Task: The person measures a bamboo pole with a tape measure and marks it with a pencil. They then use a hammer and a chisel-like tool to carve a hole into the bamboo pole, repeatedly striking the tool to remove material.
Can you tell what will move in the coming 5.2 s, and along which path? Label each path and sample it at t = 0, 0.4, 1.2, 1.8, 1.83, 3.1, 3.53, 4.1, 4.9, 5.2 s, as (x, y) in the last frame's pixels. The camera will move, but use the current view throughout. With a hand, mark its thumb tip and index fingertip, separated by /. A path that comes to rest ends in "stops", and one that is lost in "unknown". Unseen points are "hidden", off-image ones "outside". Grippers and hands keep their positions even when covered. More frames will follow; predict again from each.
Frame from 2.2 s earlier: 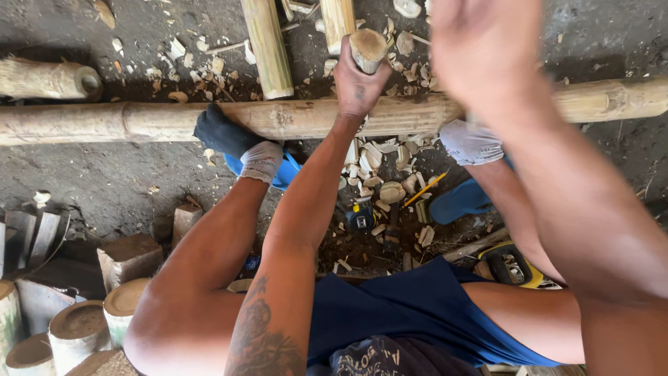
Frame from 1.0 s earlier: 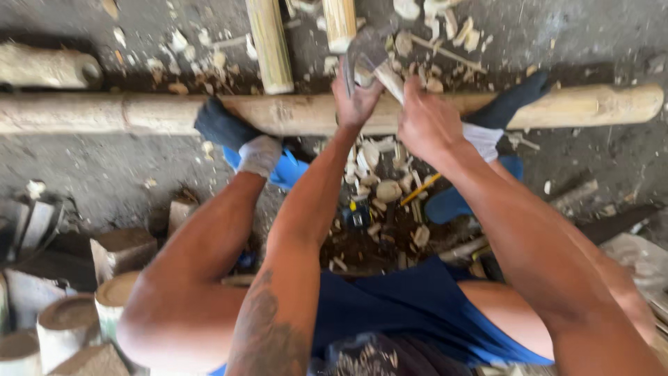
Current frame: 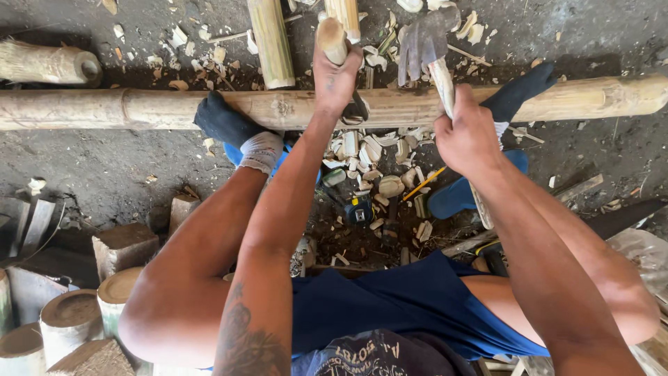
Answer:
claw hammer with wooden handle: (444, 86) (462, 75) (399, 84) (442, 111) (443, 111) (401, 85) (397, 98) (443, 114) (422, 89) (444, 81)
chisel with wooden handle: (338, 61) (347, 68) (365, 85) (342, 74) (343, 75) (365, 95) (360, 95) (334, 78) (360, 80) (364, 78)
left hand: (357, 51)/(346, 34) (365, 58)/(352, 44) (386, 90)/(376, 70) (367, 64)/(355, 52) (370, 65)/(358, 53) (384, 93)/(377, 72) (380, 94)/(374, 73) (351, 69)/(347, 58) (390, 82)/(388, 66) (387, 77)/(383, 58)
right hand: (444, 113)/(450, 101) (463, 109)/(465, 98) (421, 101)/(424, 87) (446, 138)/(455, 121) (447, 137)/(455, 121) (423, 109)/(429, 89) (413, 118)/(419, 89) (446, 136)/(449, 123) (432, 118)/(439, 102) (452, 110)/(463, 89)

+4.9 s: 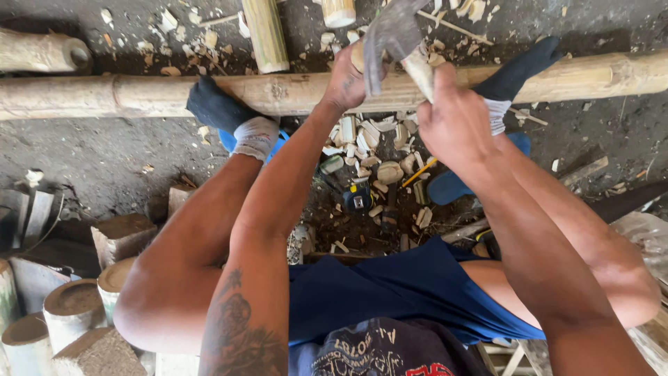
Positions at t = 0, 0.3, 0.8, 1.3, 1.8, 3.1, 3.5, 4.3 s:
claw hammer with wooden handle: (420, 71) (442, 62) (404, 73) (410, 88) (398, 97) (422, 107) (418, 96) (346, 78)
chisel with wooden handle: (358, 65) (362, 62) (361, 76) hidden hidden (323, 64) (319, 70) (326, 88)
left hand: (388, 66)/(387, 50) (386, 61)/(381, 41) (383, 76)/(381, 58) (387, 83)/(384, 63) (382, 92)/(378, 68) (336, 48)/(319, 37) (336, 55)/(329, 54) (349, 76)/(341, 65)
right hand: (430, 101)/(437, 84) (451, 92)/(461, 69) (423, 102)/(430, 83) (422, 110)/(428, 85) (420, 111)/(428, 90) (423, 125)/(426, 115) (419, 114)/(421, 103) (373, 87)/(367, 67)

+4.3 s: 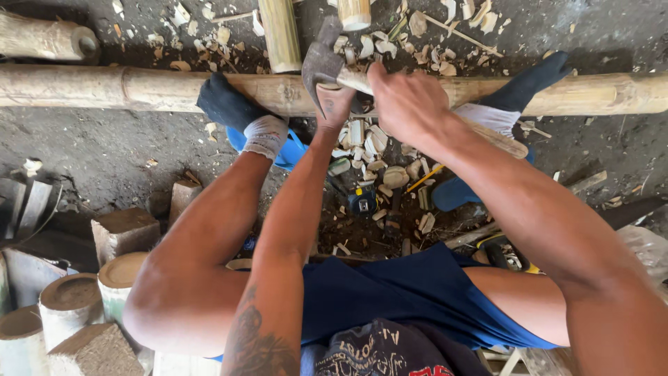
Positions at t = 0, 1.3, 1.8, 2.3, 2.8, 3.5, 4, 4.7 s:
claw hammer with wooden handle: (360, 81) (396, 115) (434, 117) (450, 114) (453, 103) (407, 83) (401, 63) (460, 98)
chisel with wooden handle: (336, 90) hidden (376, 68) (378, 46) (372, 64) (369, 86) (368, 86) (371, 108)
left hand: (360, 79)/(352, 67) (380, 110)/(376, 90) (396, 72)/(391, 50) (404, 47)/(392, 18) (392, 54)/(379, 32) (395, 71)/(384, 48) (393, 82)/(386, 65) (391, 118)/(384, 96)
right hand: (387, 91)/(382, 71) (410, 120)/(414, 107) (434, 138)/(439, 124) (444, 131)/(447, 124) (449, 120)/(451, 112) (431, 100)/(438, 78) (436, 86)/(435, 65) (457, 121)/(469, 100)

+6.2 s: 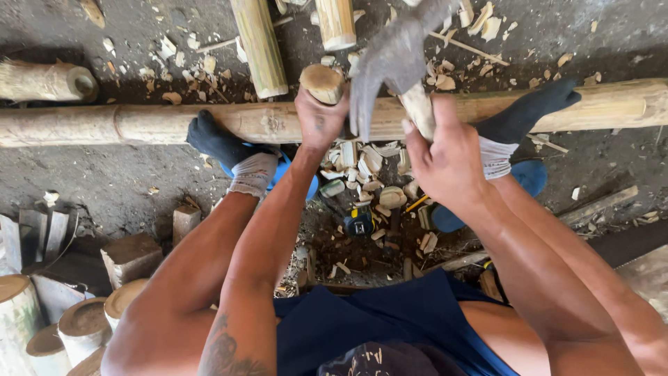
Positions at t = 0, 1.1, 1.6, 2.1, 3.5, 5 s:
claw hammer with wooden handle: (417, 104) (370, 148) (449, 171) (428, 209) (410, 195) (345, 193)
chisel with wooden handle: (326, 94) hidden (366, 169) (357, 166) (350, 169) (340, 155)
left hand: (353, 92)/(333, 76) (353, 118)/(351, 105) (368, 201)/(396, 182) (369, 197)/(380, 170) (353, 193)/(369, 180) (337, 169)/(344, 144)
right hand: (409, 130)/(423, 118) (388, 166)/(394, 145) (431, 181)/(446, 180) (411, 219)/(421, 201) (401, 206)/(412, 202) (334, 205)/(364, 201)

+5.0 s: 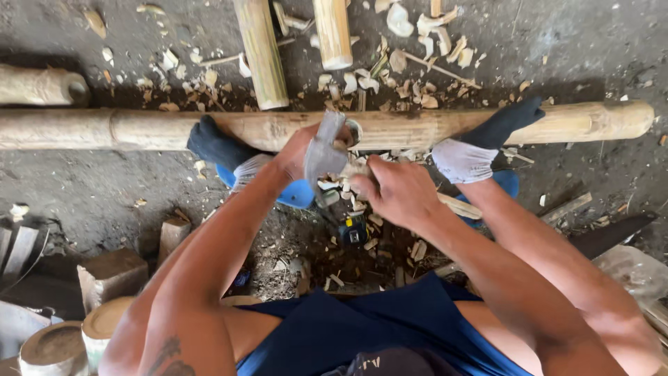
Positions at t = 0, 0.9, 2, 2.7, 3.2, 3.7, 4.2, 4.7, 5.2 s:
claw hammer with wooden handle: (355, 172) (457, 146) (376, 233) (375, 211) (375, 235) (376, 234) (386, 204) (380, 253) (382, 165)
chisel with wooden handle: (342, 144) (348, 47) (362, 169) (358, 152) (357, 170) (362, 161) (359, 148) (357, 146) (351, 138)
left hand: (339, 158)/(348, 134) (369, 62)/(349, 38) (354, 186)/(379, 173) (353, 180)/(377, 160) (353, 174)/(370, 164) (358, 172)/(371, 159) (364, 172)/(370, 150) (359, 171)/(369, 140) (361, 159)/(372, 132)
right hand: (345, 184)/(373, 180) (451, 159)/(450, 161) (373, 251)/(400, 237) (377, 224)/(396, 215) (373, 242)/(395, 230) (375, 250)/(400, 237) (382, 223)/(408, 217) (365, 248)/(394, 227) (375, 188)/(395, 183)

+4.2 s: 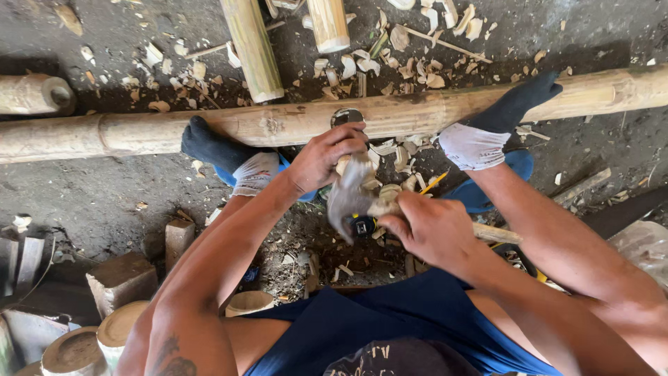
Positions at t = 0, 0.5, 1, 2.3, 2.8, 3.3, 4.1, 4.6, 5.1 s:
claw hammer with wooden handle: (382, 206) (375, 261) (376, 165) (428, 215) (437, 231) (407, 168) (411, 219) (392, 229) (353, 229)
chisel with wooden handle: (352, 148) (350, 146) (344, 138) (382, 152) (384, 149) (375, 138) (360, 170) (333, 163) (329, 162)
left hand: (359, 172)/(363, 150) (353, 171)/(361, 140) (355, 158)/(365, 130) (388, 178)/(411, 156) (385, 173)/(404, 147) (395, 166)/(403, 135) (360, 192)/(382, 179) (338, 177)/(349, 168) (332, 168)/(347, 157)
right hand: (378, 226)/(405, 218) (360, 256)/(389, 232) (370, 189)/(390, 182) (420, 225)/(427, 218) (413, 222)/(419, 212) (404, 187)/(409, 180) (403, 233)/(413, 228) (384, 241)/(401, 235) (345, 235)/(373, 218)

